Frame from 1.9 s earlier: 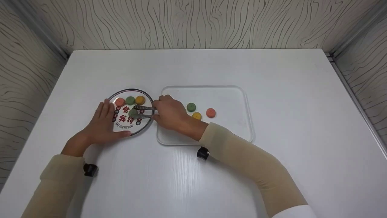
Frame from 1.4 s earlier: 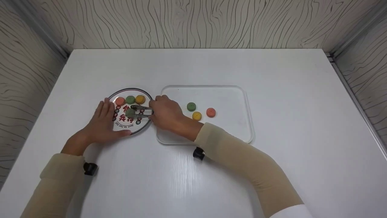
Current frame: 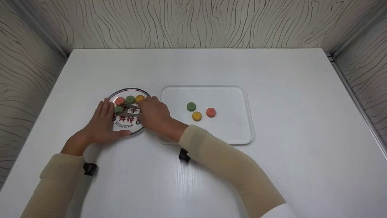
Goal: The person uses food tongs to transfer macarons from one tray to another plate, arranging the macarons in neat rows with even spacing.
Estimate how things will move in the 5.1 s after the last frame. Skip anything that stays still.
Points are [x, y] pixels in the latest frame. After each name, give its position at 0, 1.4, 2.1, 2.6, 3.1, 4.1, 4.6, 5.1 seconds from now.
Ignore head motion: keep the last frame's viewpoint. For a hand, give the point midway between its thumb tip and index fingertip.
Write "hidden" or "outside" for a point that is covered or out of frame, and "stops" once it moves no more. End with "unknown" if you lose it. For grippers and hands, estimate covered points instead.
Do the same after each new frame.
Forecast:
metal food tongs: [139, 111] [158, 113] [179, 112] [194, 110] [210, 111] [231, 114] stops
right hand: [144, 117] [164, 119] [184, 119] [198, 118] [214, 118] [235, 121] stops

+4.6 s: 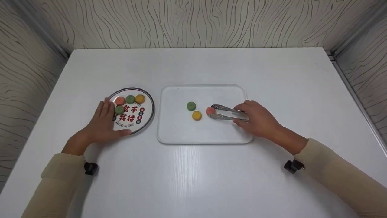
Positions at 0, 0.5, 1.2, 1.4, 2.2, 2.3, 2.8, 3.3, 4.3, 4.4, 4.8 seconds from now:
metal food tongs: [235, 114] [234, 114] [235, 114] [237, 114] [240, 113] [240, 113] [239, 110] [236, 108] [225, 104] [223, 103] [215, 103]
pink macaron: [210, 111] [211, 111] [215, 111] [215, 112] [218, 109] [218, 109] [216, 107] [212, 104] [200, 99] [198, 99] [190, 100]
right hand: [239, 122] [238, 121] [239, 121] [242, 121] [246, 119] [246, 119] [244, 117] [240, 115] [229, 110] [227, 110] [219, 110]

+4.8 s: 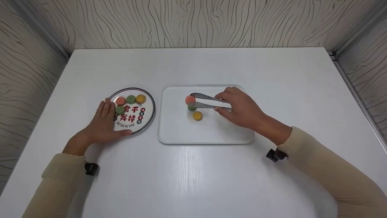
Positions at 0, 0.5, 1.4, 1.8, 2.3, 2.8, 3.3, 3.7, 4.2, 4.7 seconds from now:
metal food tongs: [215, 103] [209, 103] [198, 104] [192, 104] [184, 103] [176, 104] [164, 107] [159, 107] [152, 110] [152, 111]
pink macaron: [190, 100] [183, 100] [172, 102] [166, 103] [159, 103] [150, 104] [139, 107] [136, 108] [132, 110] [133, 111]
right hand: [220, 111] [213, 110] [201, 110] [196, 111] [189, 110] [180, 111] [168, 114] [163, 114] [159, 116] [158, 116]

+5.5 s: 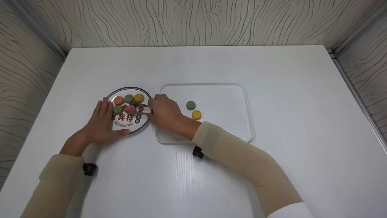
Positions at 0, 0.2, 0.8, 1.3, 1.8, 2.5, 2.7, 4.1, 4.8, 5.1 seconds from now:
metal food tongs: [149, 110] [149, 110] [154, 111] [152, 111] [160, 109] [172, 110] [176, 110] [204, 110] [217, 108] [220, 107]
right hand: [155, 117] [156, 118] [159, 116] [158, 117] [165, 115] [177, 117] [181, 117] [207, 117] [219, 115] [223, 114]

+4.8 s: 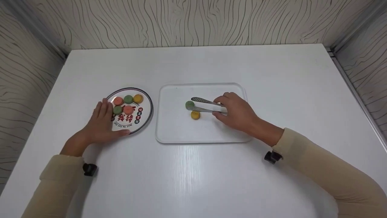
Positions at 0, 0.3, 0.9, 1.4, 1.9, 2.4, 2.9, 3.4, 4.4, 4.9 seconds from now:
metal food tongs: [216, 107] [219, 107] [226, 103] [225, 103] [221, 110] [219, 114] [218, 116] [222, 115] [217, 111] [210, 107]
yellow macaron: [195, 114] [195, 114] [195, 114] [195, 114] [194, 116] [194, 116] [194, 116] [197, 115] [191, 110] [184, 106]
right hand: [219, 114] [222, 114] [229, 110] [229, 111] [225, 117] [223, 121] [222, 123] [226, 123] [221, 118] [214, 115]

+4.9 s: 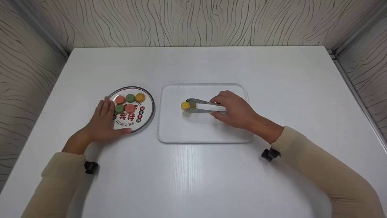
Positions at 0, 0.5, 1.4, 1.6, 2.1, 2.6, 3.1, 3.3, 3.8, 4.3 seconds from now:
metal food tongs: [212, 107] [204, 104] [189, 103] [185, 103] [173, 104] [167, 106] [164, 108] [164, 108] [161, 109] [161, 109]
yellow macaron: [186, 106] [178, 102] [163, 102] [159, 102] [148, 104] [142, 106] [141, 107] stops
right hand: [216, 115] [208, 112] [193, 110] [189, 110] [178, 111] [171, 113] [169, 114] stops

